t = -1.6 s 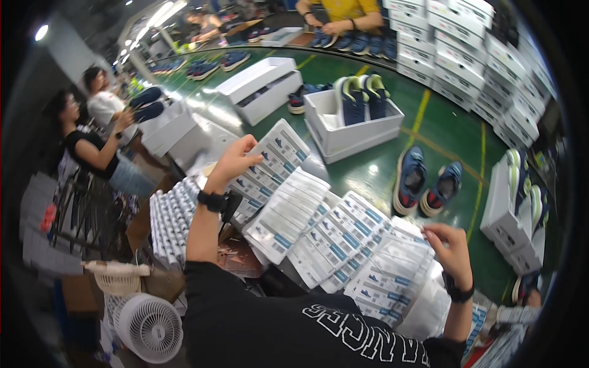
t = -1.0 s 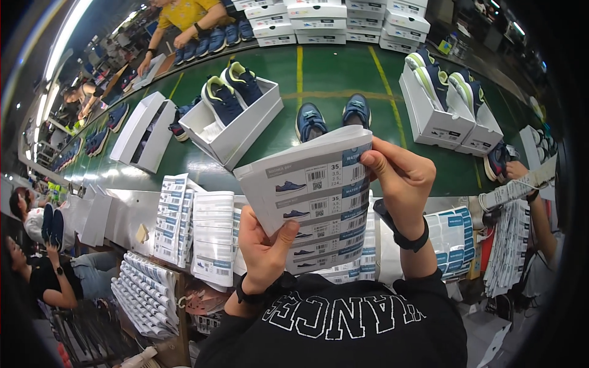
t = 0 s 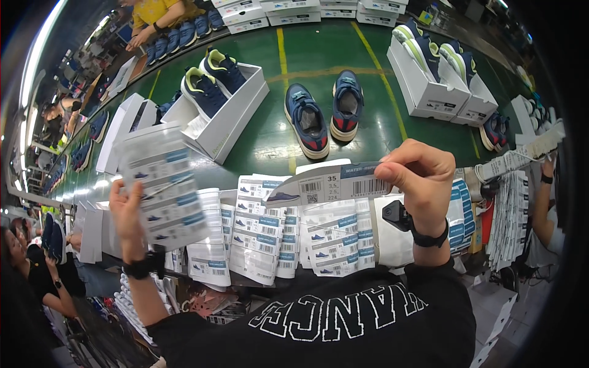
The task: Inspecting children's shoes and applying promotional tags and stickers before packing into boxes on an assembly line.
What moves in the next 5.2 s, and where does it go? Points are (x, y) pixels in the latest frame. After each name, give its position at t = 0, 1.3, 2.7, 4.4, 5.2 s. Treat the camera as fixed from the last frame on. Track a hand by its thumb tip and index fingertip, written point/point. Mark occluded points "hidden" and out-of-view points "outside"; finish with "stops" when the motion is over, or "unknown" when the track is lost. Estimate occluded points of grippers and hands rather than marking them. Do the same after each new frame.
sheaf of printed shoe labels: (164, 187) (162, 223) stops
white barcode label: (327, 185) (456, 105) stops
small blue sticker: hidden hidden (478, 205) (391, 107) (458, 126)
white box of navy and lime sneakers: (217, 109) (217, 109) (217, 109) (217, 109) (252, 98)
left hand: (139, 184)/(135, 182) (349, 253)/(364, 224) (441, 229)/(443, 219) (82, 285)/(76, 263) (215, 118)/(228, 123)
right hand: (375, 169)/(378, 163) (449, 164)/(451, 153) (421, 236)/(443, 210) (390, 101)/(390, 106) (422, 140)/(410, 144)

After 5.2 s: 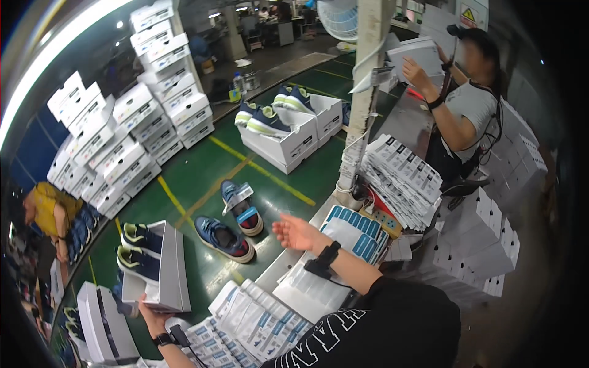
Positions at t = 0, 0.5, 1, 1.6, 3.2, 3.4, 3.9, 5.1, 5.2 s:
white box of navy and lime sneakers: (155, 267) (169, 251) (217, 211) stops
small blue sticker: hidden hidden hidden hidden hidden (415, 67) (260, 294) (268, 305) (271, 306)
left hand: (140, 296)/(153, 293) (153, 285)/(164, 280) (209, 256)/(222, 248) (274, 290)/(285, 283) (256, 308)/(265, 298) (253, 319)/(260, 309) (262, 315)/(265, 295) (263, 306)/(273, 310) (261, 306)/(271, 309)
right hand: (281, 212)/(276, 222) (273, 231)/(274, 234) (277, 230)/(278, 234) (280, 229)/(280, 233) (403, 60)/(404, 45) (415, 93)/(428, 68) (277, 322)/(260, 314) (269, 307)/(269, 307) (272, 304)/(272, 304)

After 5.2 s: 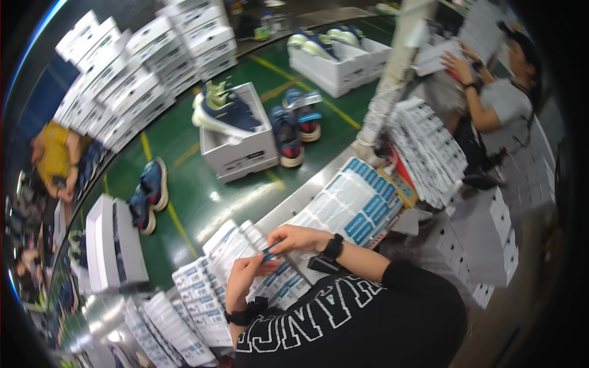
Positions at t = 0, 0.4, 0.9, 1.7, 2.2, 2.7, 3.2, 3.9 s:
small blue sticker: (268, 254) (269, 241) (278, 245) (297, 234) (235, 205) (251, 201) (261, 204) (254, 204)
blue child's shoe with red heel: (142, 212) (142, 212) (161, 217) (235, 274) (230, 279) (230, 268) (241, 268) (222, 266)
blue child's shoe with red heel: (155, 184) (155, 184) (161, 190) (259, 259) (264, 260) (267, 258) (259, 248) (267, 246)
left hand: (258, 253)/(268, 258) (180, 220)/(159, 208) (165, 197)/(158, 197) (248, 293)/(229, 284) (236, 257)/(230, 252) (242, 267)/(234, 262) (252, 287)/(225, 261) (225, 279)/(216, 241)
right hand: (270, 252)/(269, 252) (272, 237)/(271, 242) (282, 242)/(279, 243) (287, 269)/(276, 231) (246, 235)/(233, 200) (263, 240)/(247, 198) (293, 250)/(260, 205) (268, 241)/(251, 185)

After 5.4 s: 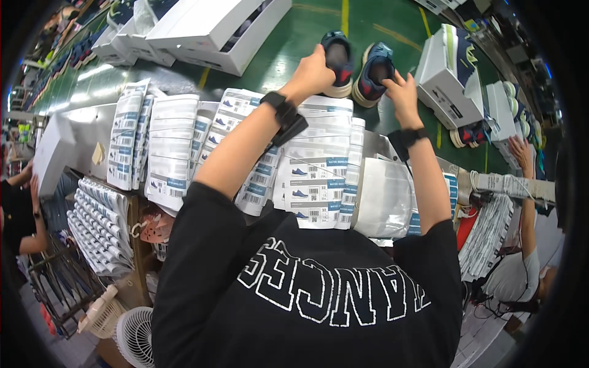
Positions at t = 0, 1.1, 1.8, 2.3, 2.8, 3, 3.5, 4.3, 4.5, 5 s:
small blue sticker: hidden (370, 82) (374, 94) (372, 113) (284, 121) (339, 106) (446, 199) (449, 89) (420, 100) (454, 121)
blue child's shoe with red heel: (337, 64) (364, 76) stops
blue child's shoe with red heel: (373, 75) (398, 86) stops
mostly peeled sheaf of labels: (171, 150) (171, 150) (171, 150) (173, 154) (184, 138) (224, 125) (259, 80) (239, 146) (243, 150) (258, 154)
white barcode label: (168, 189) (168, 189) (168, 189) (173, 191) (213, 198) (265, 182) (352, 168) (424, 81) (467, 101) (467, 101)
left hand: (327, 67)/(328, 51) (258, 177)/(249, 158) (163, 159)/(147, 149) (165, 161)/(144, 156) (170, 174)/(165, 146) (205, 167)/(202, 132) (246, 116)/(236, 93) (251, 177)/(229, 147) (245, 173)/(236, 145) (250, 82)/(249, 56)
right hand: (388, 77)/(408, 69) (325, 128)/(370, 94) (356, 131)/(399, 98) (330, 164)/(373, 118) (266, 201)/(296, 128) (307, 171)/(344, 114) (392, 181)/(444, 167) (435, 89)/(450, 96) (425, 99)/(424, 101) (325, 67)/(347, 28)

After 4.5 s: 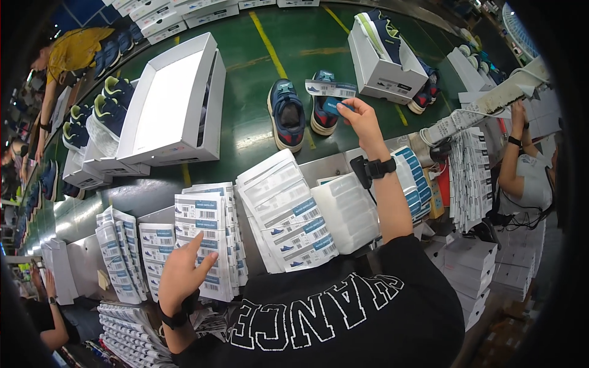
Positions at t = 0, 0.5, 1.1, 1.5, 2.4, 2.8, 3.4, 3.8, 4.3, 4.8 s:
small blue sticker: (334, 108) (373, 107) stops
white shoebox lid: (169, 99) (169, 99) (272, 45) (334, 103) (235, 97) (236, 138) (236, 138) (263, 120) (300, 123) (310, 116)
white box of lavender sneakers: (204, 124) (204, 124) (150, 125) (160, 79) (116, 64) (236, 76) (253, 72) (258, 71) (290, 73) (307, 67)
left hand: (216, 256)/(200, 235) (186, 178)/(175, 155) (195, 156)/(193, 142) (166, 73)/(159, 83) (73, 87)/(75, 98) (262, 111)/(249, 116) (265, 125)/(264, 110) (235, 128)/(223, 113) (263, 131)/(261, 118) (234, 128)/(222, 91)
right hand: (340, 103)/(341, 104) (227, 143)/(224, 100) (341, 155)/(336, 146) (402, 228)/(410, 196) (275, 143)/(270, 127) (325, 174)/(323, 158) (333, 187)/(333, 172) (368, 205)/(383, 183) (366, 208)/(384, 186) unknown

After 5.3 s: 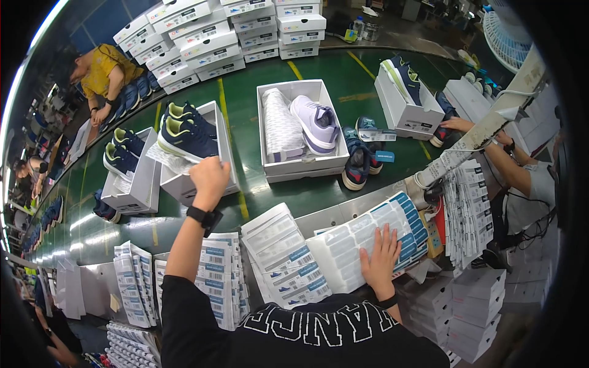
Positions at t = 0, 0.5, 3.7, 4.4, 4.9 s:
white box of navy and lime sneakers: (195, 152) (286, 131) stops
pair of blue children's shoes: hidden hidden (115, 205) (130, 208) (135, 209)
left hand: (228, 165)/(217, 168) (154, 168)/(139, 155) (113, 354)/(77, 361) (156, 171)/(143, 164) (136, 201)/(134, 201)
right hand: (363, 251)/(380, 230) (376, 239)/(379, 223) (343, 217)/(330, 219) (349, 212)/(334, 210) (344, 220)/(330, 218)

